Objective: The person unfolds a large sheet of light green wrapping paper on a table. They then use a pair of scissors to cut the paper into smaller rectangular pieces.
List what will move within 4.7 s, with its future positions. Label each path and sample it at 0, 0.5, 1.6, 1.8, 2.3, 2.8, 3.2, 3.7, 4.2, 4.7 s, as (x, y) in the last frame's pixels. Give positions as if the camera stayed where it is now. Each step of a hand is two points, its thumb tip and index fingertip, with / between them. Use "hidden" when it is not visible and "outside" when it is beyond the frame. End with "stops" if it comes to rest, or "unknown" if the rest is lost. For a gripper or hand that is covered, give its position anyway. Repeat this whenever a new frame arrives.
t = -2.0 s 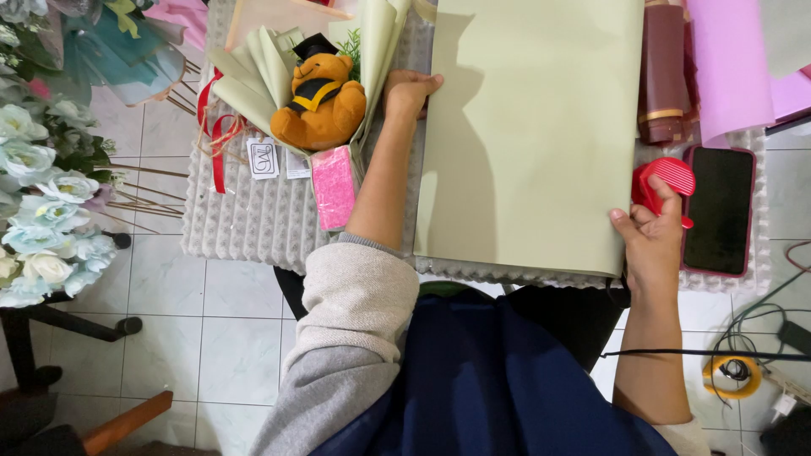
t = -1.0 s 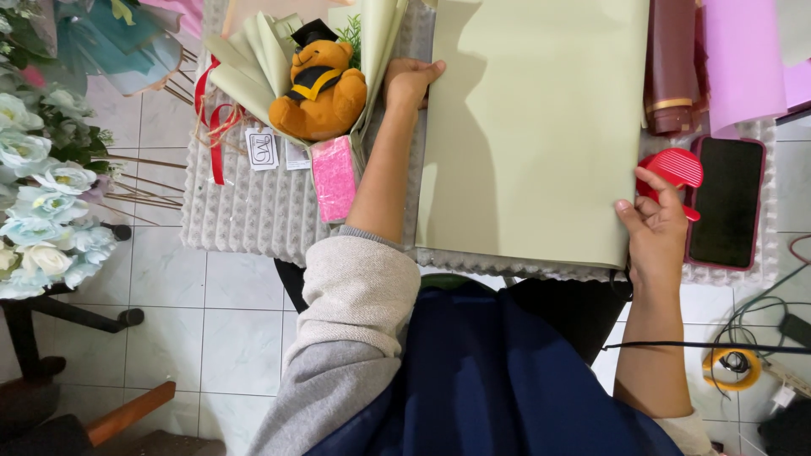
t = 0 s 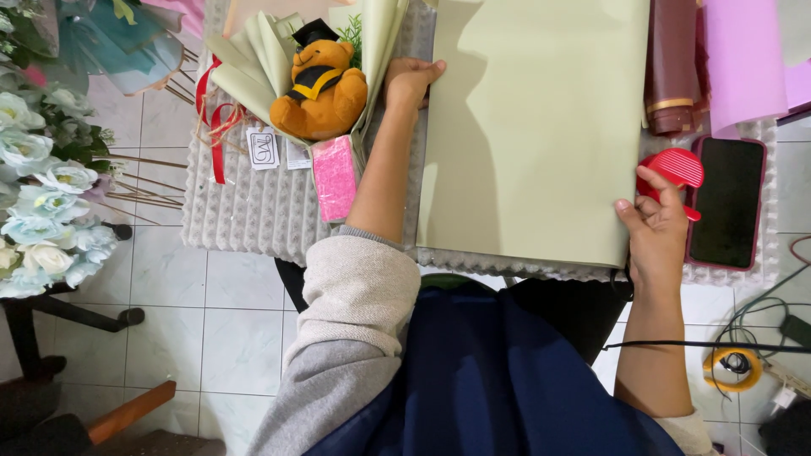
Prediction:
light green wrapping paper sheet: (532, 128) (533, 130) (533, 130) (534, 130) (532, 129) (530, 127) (517, 129) (517, 136) stops
black-handled scissors: hidden hidden hidden hidden hidden (629, 274) (627, 257) (577, 338) (578, 324) (600, 305)
left hand: (444, 62)/(435, 71) (443, 62)/(434, 72) (444, 59)/(436, 70) (444, 60)/(435, 70) (443, 64)/(434, 74) (437, 68)/(432, 80) (422, 68)/(428, 67) (427, 62)/(421, 68) stops
right hand: (618, 202)/(641, 169) (618, 202)/(642, 168) (621, 201)/(643, 168) (620, 202)/(643, 169) (619, 202)/(642, 169) (653, 226)/(662, 212) (624, 291)/(646, 277) (613, 372)/(544, 362) (611, 355)/(545, 349) (637, 335)/(571, 332)

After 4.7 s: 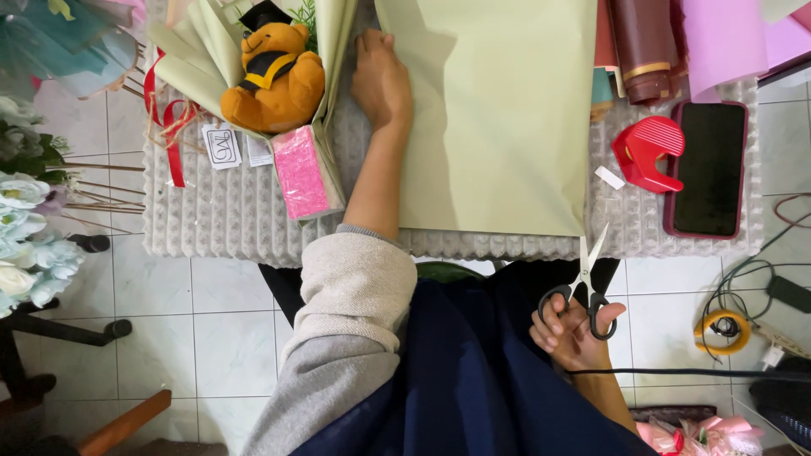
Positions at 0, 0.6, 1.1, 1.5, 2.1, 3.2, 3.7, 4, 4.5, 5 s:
black-handled scissors: (582, 281) (561, 269) (567, 271) (581, 270) (581, 268) (579, 268) (574, 275) stops
left hand: (388, 37)/(383, 44) (387, 37)/(384, 43) (387, 37)/(382, 44) (387, 36)/(383, 43) (386, 36)/(380, 44) (384, 35)/(380, 43) (388, 41)/(392, 40) (478, 69)/(419, 38) (514, 85)/(472, 61) (525, 95)/(473, 60)
right hand: (620, 310)/(555, 311) (593, 301)/(535, 302) (591, 302)/(539, 302) (611, 298)/(563, 307) (610, 297)/(564, 309) (603, 299)/(566, 311) (595, 305)/(558, 317) (591, 303)/(554, 313) (585, 303)/(548, 314) (596, 307)/(550, 317)

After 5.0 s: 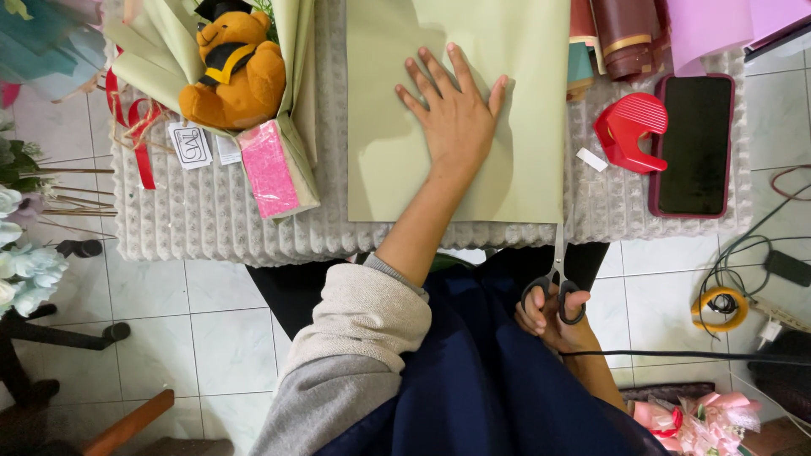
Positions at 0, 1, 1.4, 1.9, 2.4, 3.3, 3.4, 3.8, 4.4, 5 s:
black-handled scissors: (558, 263) (557, 260) (559, 258) (558, 254) (560, 251) (561, 242) (563, 238) (562, 232) (564, 226) (550, 242)
right hand: (585, 297)/(539, 309) (581, 289)/(542, 303) (585, 289)/(543, 303) (581, 285)/(543, 299) (585, 283)/(542, 297) (588, 270)/(543, 286) (591, 266)/(546, 283) (586, 258)/(547, 274) (589, 246)/(547, 263) (571, 268)/(533, 281)

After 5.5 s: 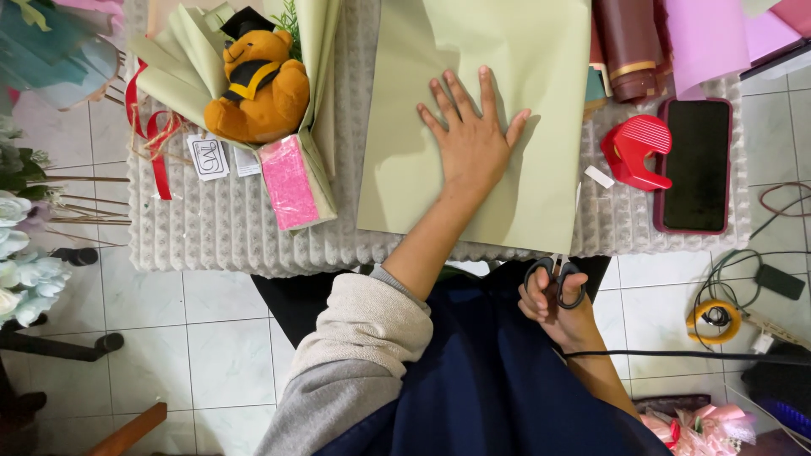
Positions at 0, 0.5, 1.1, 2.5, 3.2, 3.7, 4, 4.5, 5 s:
light green wrapping paper sheet: (475, 120) (474, 117) (474, 116) (472, 113) (475, 101) (474, 99) (475, 99) (472, 94) (474, 90)
black-handled scissors: (559, 255) (565, 252) (568, 248) (579, 224) (587, 200) (586, 200) (585, 204) (585, 192) (583, 179)
right hand: (582, 277)/(542, 289) (589, 266)/(548, 280) (591, 255)/(552, 274) (591, 237)/(547, 259) (605, 210)/(551, 234) (602, 209)/(553, 235) (596, 211)/(553, 234) (597, 191)/(554, 219) (602, 174)/(552, 201)

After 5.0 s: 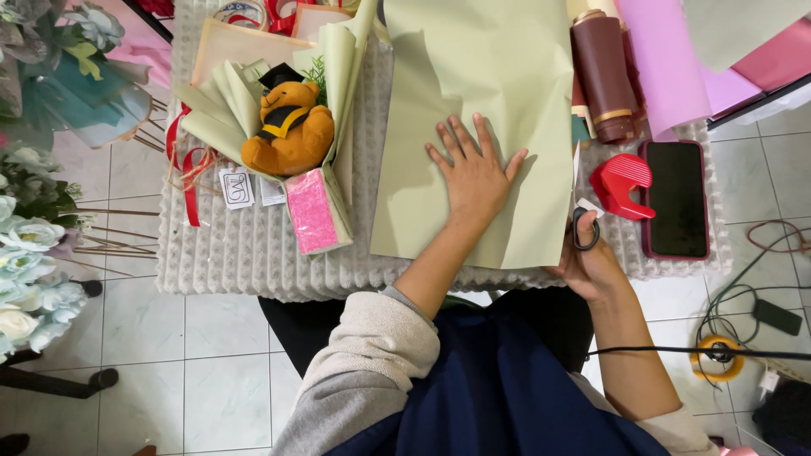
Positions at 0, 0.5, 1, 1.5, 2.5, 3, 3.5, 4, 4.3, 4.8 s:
black-handled scissors: (578, 206) (573, 207) (574, 195) (572, 206) (573, 179) (579, 167) (575, 164) (574, 160) (570, 154) (571, 145)
right hand: (594, 202)/(551, 226) (586, 209)/(534, 207) (585, 198)/(535, 193) (579, 201)/(534, 191) (585, 169)/(532, 171) (599, 156)/(541, 167) (591, 159)/(536, 156) (594, 149)/(536, 149) (589, 143)/(536, 156) (592, 140)/(546, 161)

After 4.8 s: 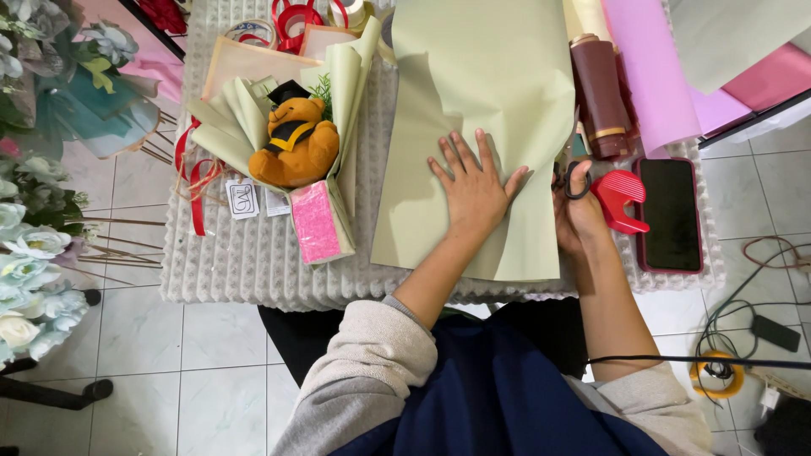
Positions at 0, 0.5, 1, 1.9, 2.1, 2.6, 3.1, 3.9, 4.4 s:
light green wrapping paper sheet: (475, 138) (479, 138) (482, 138) (485, 138) (486, 138) (487, 131) (492, 120) (499, 106) (497, 111)
black-handled scissors: (569, 160) (578, 128) (580, 110) (585, 71) (587, 59) (587, 34) outside outside outside
right hand: (589, 156)/(545, 175) (600, 134)/(555, 153) (603, 111)/(559, 132) (605, 65)/(568, 96) (607, 52)/(570, 85) (610, 22)/(573, 60) outside/(582, 24) outside outside

